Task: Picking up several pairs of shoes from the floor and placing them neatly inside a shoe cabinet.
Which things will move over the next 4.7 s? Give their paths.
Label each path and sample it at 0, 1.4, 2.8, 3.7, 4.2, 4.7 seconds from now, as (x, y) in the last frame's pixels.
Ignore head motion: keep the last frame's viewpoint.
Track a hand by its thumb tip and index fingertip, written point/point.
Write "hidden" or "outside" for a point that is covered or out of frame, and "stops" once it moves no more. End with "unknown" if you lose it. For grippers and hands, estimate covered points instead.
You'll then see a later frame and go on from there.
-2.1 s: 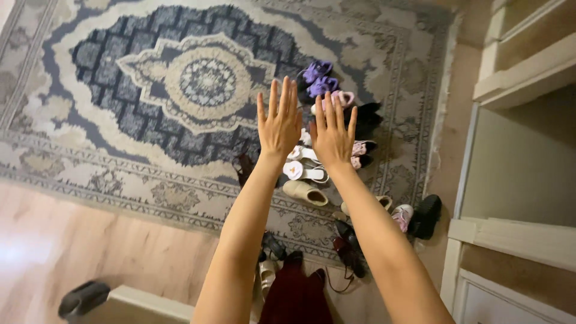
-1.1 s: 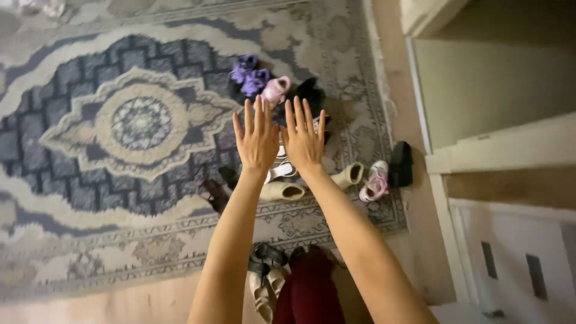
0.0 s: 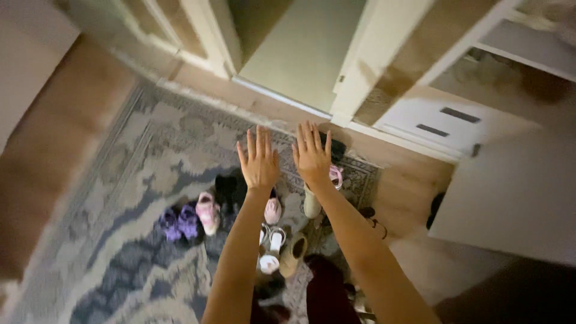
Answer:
left hand: (276, 154)/(264, 132) (350, 319)/(364, 301) outside outside stops
right hand: (293, 146)/(300, 126) outside outside outside outside outside

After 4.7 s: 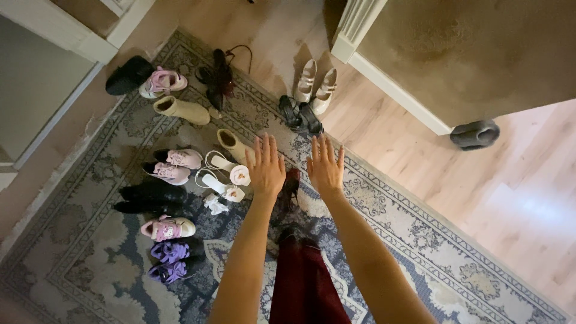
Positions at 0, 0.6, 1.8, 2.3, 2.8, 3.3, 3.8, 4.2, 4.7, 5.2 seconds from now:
beige double-strap Mary Jane shoe: (306, 81) (306, 81) (306, 81) (305, 85) (312, 90) (319, 75) (308, 22) outside outside outside
beige double-strap Mary Jane shoe: (324, 91) (324, 91) (324, 91) (328, 95) (337, 93) (345, 79) (349, 12) outside outside outside
left hand: (282, 156)/(271, 136) (283, 153)/(272, 136) (298, 101)/(291, 93) (305, 102)/(298, 95) (298, 101)/(299, 101) (310, 93)/(311, 84) (302, 62)/(300, 54) (245, 35)/(237, 21) outside outside
right hand: (308, 158)/(315, 137) (315, 149)/(320, 127) (310, 112)/(314, 99) (307, 113)/(311, 102) (315, 108)/(319, 98) (322, 100)/(327, 90) (315, 69)/(315, 52) (266, 48)/(265, 17) outside outside

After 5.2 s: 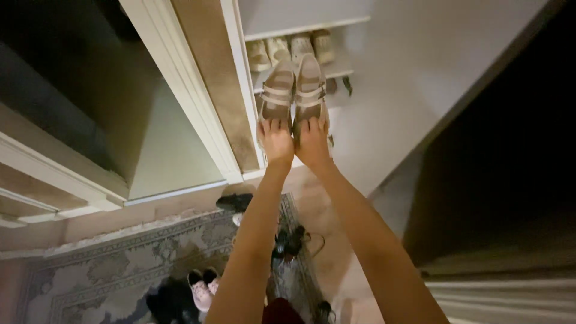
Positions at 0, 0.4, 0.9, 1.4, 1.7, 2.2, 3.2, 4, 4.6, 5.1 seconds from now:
beige double-strap Mary Jane shoe: (277, 96) (271, 59) (271, 20) (269, 10) (269, 4) (266, 8) outside outside stops
beige double-strap Mary Jane shoe: (310, 94) (302, 51) (299, 12) (297, 1) outside outside outside outside stops
left hand: (285, 128)/(284, 120) (283, 84)/(281, 78) (284, 49)/(282, 42) (281, 35)/(278, 30) (285, 30)/(279, 16) (284, 39)/(275, 21) (290, 31)/(275, 9) (287, 21)/(265, 4) (287, 21)/(270, 3) (287, 22)/(270, 3)
right hand: (294, 137)/(300, 125) (293, 97)/(298, 78) (301, 63)/(299, 42) (297, 41)/(296, 27) (292, 34)/(289, 13) (292, 39)/(289, 20) (291, 32)/(292, 8) (290, 23)/outside (288, 22)/outside (288, 20)/outside

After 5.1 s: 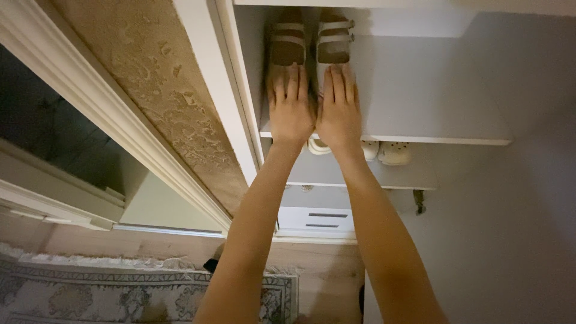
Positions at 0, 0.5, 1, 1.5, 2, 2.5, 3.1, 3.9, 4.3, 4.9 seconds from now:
right hand: (320, 96)/(329, 68) (316, 98)/(328, 69) (319, 93)/(331, 64) stops

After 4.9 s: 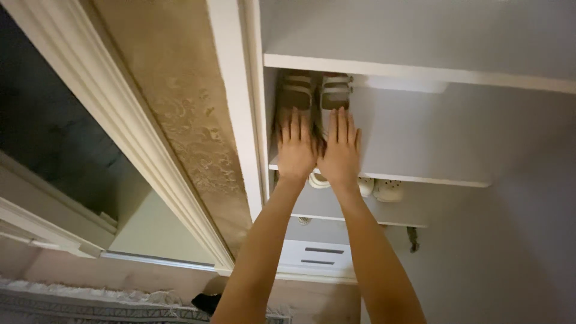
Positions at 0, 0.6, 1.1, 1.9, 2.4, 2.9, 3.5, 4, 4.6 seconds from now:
left hand: (315, 138)/(302, 112) (258, 199)/(263, 175) (137, 254)/(130, 225) outside outside outside outside outside outside
right hand: (318, 139)/(336, 109) (312, 151)/(325, 123) (179, 219)/(179, 189) outside outside outside outside outside outside

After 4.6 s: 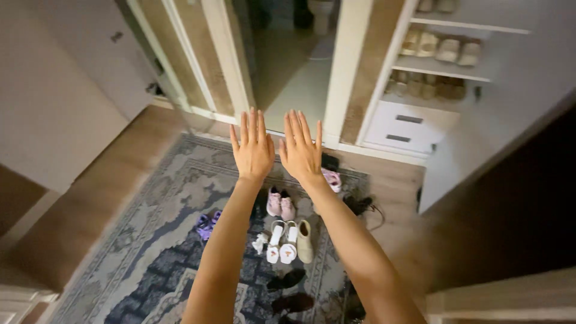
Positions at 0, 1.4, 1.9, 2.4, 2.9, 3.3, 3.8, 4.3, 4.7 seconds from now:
left hand: (268, 137)/(258, 112) (313, 213)/(310, 191) (321, 215)/(319, 194) (327, 223)/(328, 202) (335, 229)/(336, 208) (347, 244)/(352, 222) (357, 254)/(363, 233) (328, 244)/(330, 222) (290, 239)/(287, 218)
right hand: (282, 141)/(289, 116) (329, 221)/(342, 202) (341, 229)/(353, 210) (348, 237)/(362, 216) (357, 243)/(370, 223) (365, 254)/(381, 236) (373, 261)/(388, 244) (343, 251)/(356, 231) (302, 241)/(311, 221)

